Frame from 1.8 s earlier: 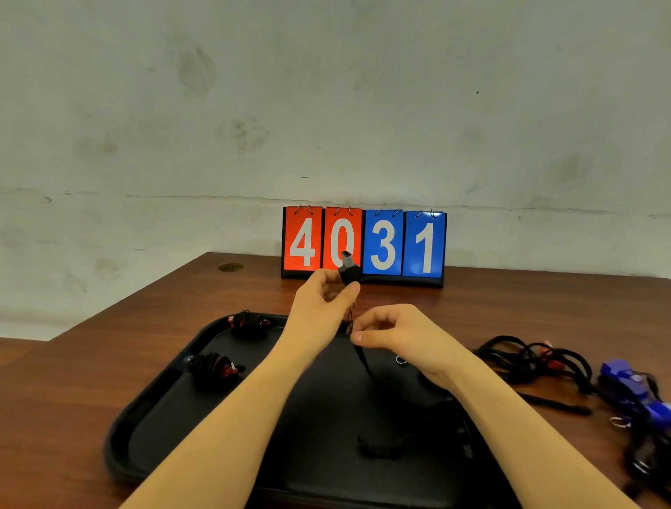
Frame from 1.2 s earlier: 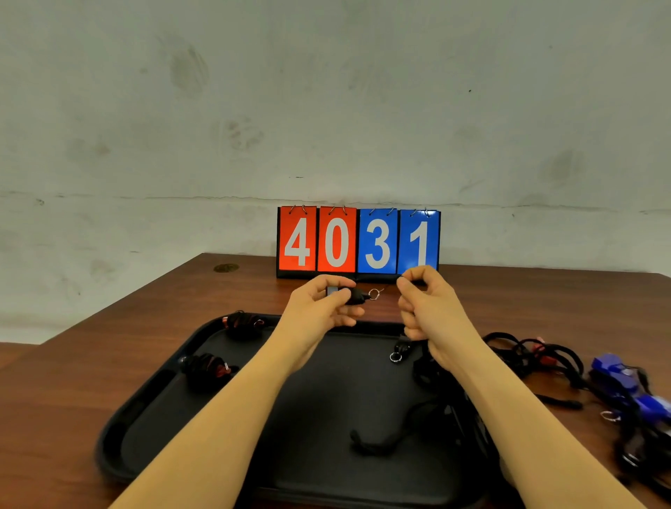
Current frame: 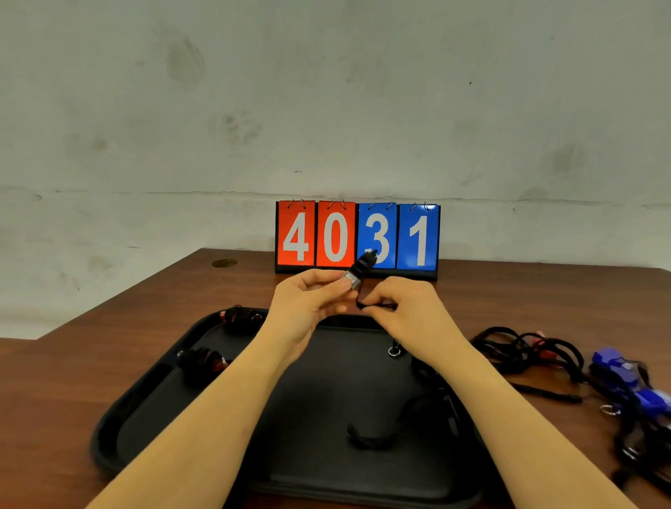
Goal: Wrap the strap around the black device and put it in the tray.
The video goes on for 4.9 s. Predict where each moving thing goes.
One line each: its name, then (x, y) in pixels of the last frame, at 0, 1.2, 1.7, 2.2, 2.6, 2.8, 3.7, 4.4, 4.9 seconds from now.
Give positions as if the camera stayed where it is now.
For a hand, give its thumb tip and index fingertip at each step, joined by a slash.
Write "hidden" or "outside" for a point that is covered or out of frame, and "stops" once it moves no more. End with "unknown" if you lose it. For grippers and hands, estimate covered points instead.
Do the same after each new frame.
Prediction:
black whistle with gray tip and black strap: (362, 268) (395, 311) (368, 271) (357, 278) (377, 294) (387, 304) (357, 274) (369, 299) (388, 305)
left hand: (348, 283)/(351, 273) (371, 313)/(377, 299) (348, 284)/(350, 272) (341, 281)/(343, 273) (359, 293)/(365, 283) (366, 298)/(372, 288) (339, 281)/(341, 275) (350, 294)/(356, 285) (368, 302)/(375, 293)
right hand: (362, 306)/(358, 300) (386, 277)/(384, 273) (363, 299)/(358, 292) (367, 284)/(362, 284) (383, 273)/(377, 267) (386, 273)/(382, 272) (357, 297)/(348, 305) (379, 275)/(374, 271) (391, 275)/(387, 270)

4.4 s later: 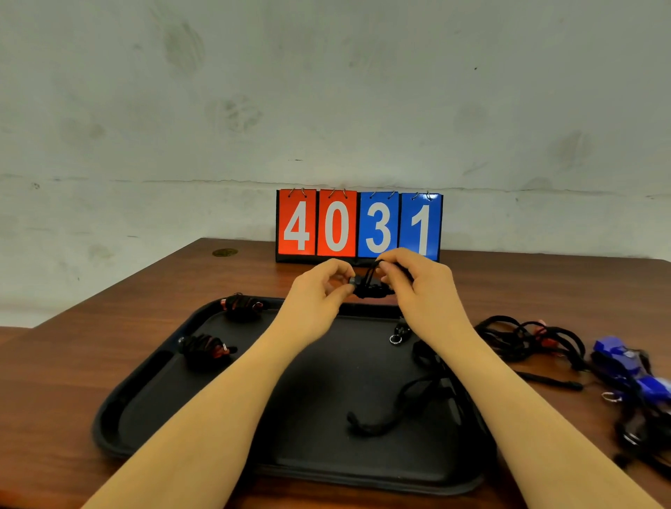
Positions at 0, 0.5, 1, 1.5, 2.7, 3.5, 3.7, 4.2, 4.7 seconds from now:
black whistle with gray tip and black strap: (371, 287) (391, 292) (379, 269) (354, 257) (380, 291) (354, 263) (349, 268) (364, 280) (376, 292)
left hand: (352, 282)/(358, 273) (370, 289)/(377, 280) (356, 273)/(362, 265) (337, 261)/(339, 255) (361, 285)/(369, 276) (336, 265)/(339, 258) (332, 267)/(332, 261) (348, 276)/(353, 267) (357, 287)/(364, 279)
right hand: (382, 262)/(376, 259) (393, 262)/(390, 257) (376, 279)/(372, 279) (360, 282)/(355, 281) (387, 266)/(383, 263) (365, 289)/(357, 289) (360, 295)/(354, 296) (380, 269)/(372, 266) (384, 276)/(380, 273)

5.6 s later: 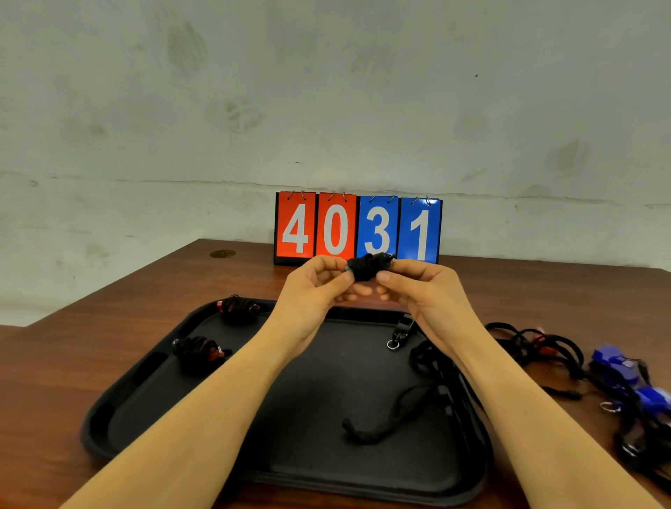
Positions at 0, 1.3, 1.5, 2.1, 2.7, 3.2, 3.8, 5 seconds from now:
black whistle with gray tip and black strap: (368, 265) (363, 277) (363, 280) (360, 281) (359, 286) (354, 289) (350, 293) (353, 285)
left hand: (351, 276)/(356, 266) (366, 287)/(373, 258) (368, 288)/(369, 263) (364, 285)/(367, 265) (356, 284)/(369, 275) (368, 289)/(369, 278) (366, 293)/(363, 282) (371, 289)/(362, 277)
right hand: (378, 277)/(372, 266) (375, 280)/(377, 276) (375, 278)/(377, 272) (377, 278)/(372, 268) (375, 287)/(373, 279) (369, 288)/(371, 286) (366, 289)/(364, 289) (375, 278)/(376, 281)

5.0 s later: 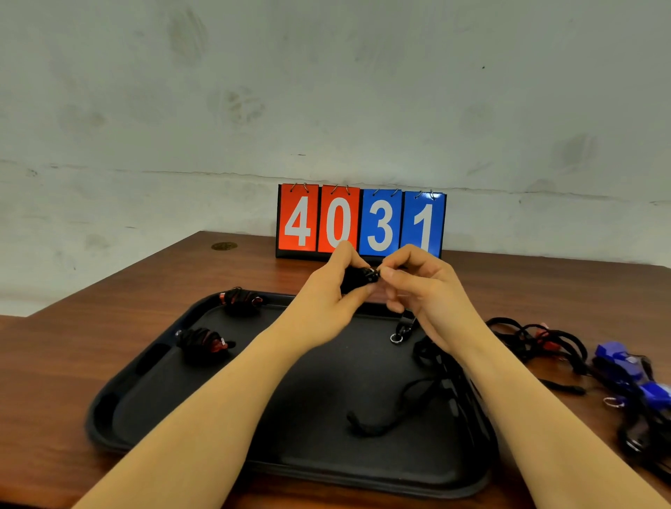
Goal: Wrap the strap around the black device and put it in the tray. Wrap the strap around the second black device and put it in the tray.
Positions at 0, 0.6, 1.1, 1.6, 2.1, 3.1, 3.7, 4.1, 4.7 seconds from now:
black whistle with gray tip and black strap: (358, 278) (356, 268) (330, 292) (180, 377) (157, 389) (152, 407) stops
black whistle with black strap: (405, 324) (405, 324) (405, 324) (405, 324) (405, 324) (405, 324) (405, 313) (384, 267) (381, 269)
left hand: (376, 282)/(367, 270) (366, 271)/(374, 247) (343, 298)/(344, 278) (184, 393)/(191, 367) (164, 405)/(174, 369) (384, 320)/(386, 312) (401, 319)/(398, 306) (378, 273)/(376, 261) (380, 276)/(377, 255)
right hand: (380, 271)/(381, 274) (384, 265)/(383, 260) (365, 296)/(361, 297) (233, 380)/(202, 378) (195, 397)/(176, 396) (418, 317)/(406, 302) (402, 318)/(396, 304) (385, 268)/(391, 244) (392, 268)/(387, 271)

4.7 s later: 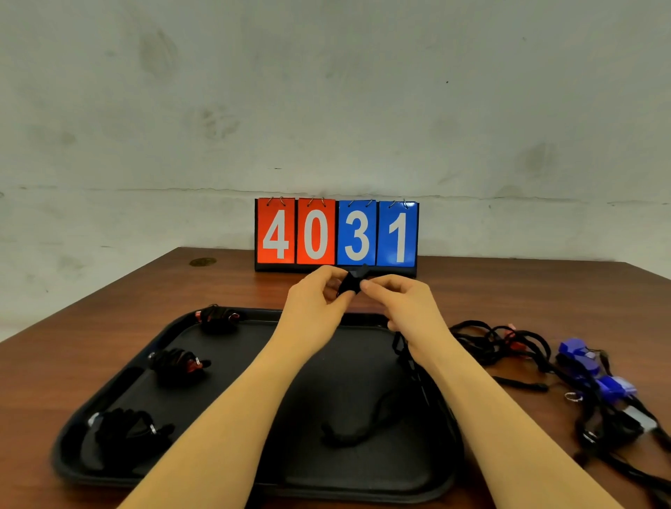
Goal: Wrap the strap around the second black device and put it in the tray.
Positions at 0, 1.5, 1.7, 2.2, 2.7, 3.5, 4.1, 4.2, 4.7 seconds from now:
black whistle with black strap: (352, 281) (352, 268) (354, 278) (362, 284) (354, 264) (372, 297) (373, 266) (367, 263) (350, 271)
left hand: (352, 287)/(349, 267) (329, 267)/(334, 257) (333, 273)/(339, 267) (342, 289)/(348, 280) (334, 273)/(336, 263) (357, 298)/(360, 283) (349, 280)/(352, 265) (347, 277)/(347, 263) (333, 275)/(331, 266)
right hand: (363, 280)/(359, 282) (395, 278)/(395, 273) (396, 276)/(396, 275) (429, 269)/(419, 255) (351, 295)/(351, 293) (366, 274)/(361, 274) (366, 281)/(362, 281) (360, 282)/(356, 283) (353, 279)/(345, 287)

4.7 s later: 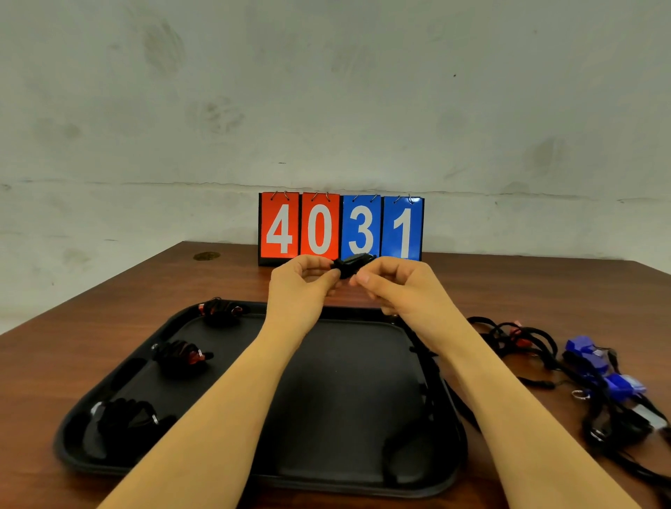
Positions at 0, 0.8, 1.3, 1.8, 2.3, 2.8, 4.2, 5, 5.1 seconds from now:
black whistle with black strap: (354, 264) (391, 298) (374, 261) (349, 262) (361, 276) (383, 291) (348, 269) (377, 286) (380, 287)
left hand: (337, 268)/(335, 259) (370, 293)/(376, 282) (351, 269)/(354, 258) (330, 265)/(331, 257) (343, 272)/(348, 261) (362, 285)/(368, 275) (336, 267)/(338, 257) (358, 280)/(361, 272) (360, 282)/(364, 274)
right hand: (357, 272)/(349, 280) (387, 264)/(384, 258) (374, 274)/(371, 273) (352, 286)/(343, 294) (376, 262)/(371, 261) (384, 262)/(381, 258) (362, 268)/(358, 268) (381, 262)/(381, 260) (383, 265)/(383, 261)

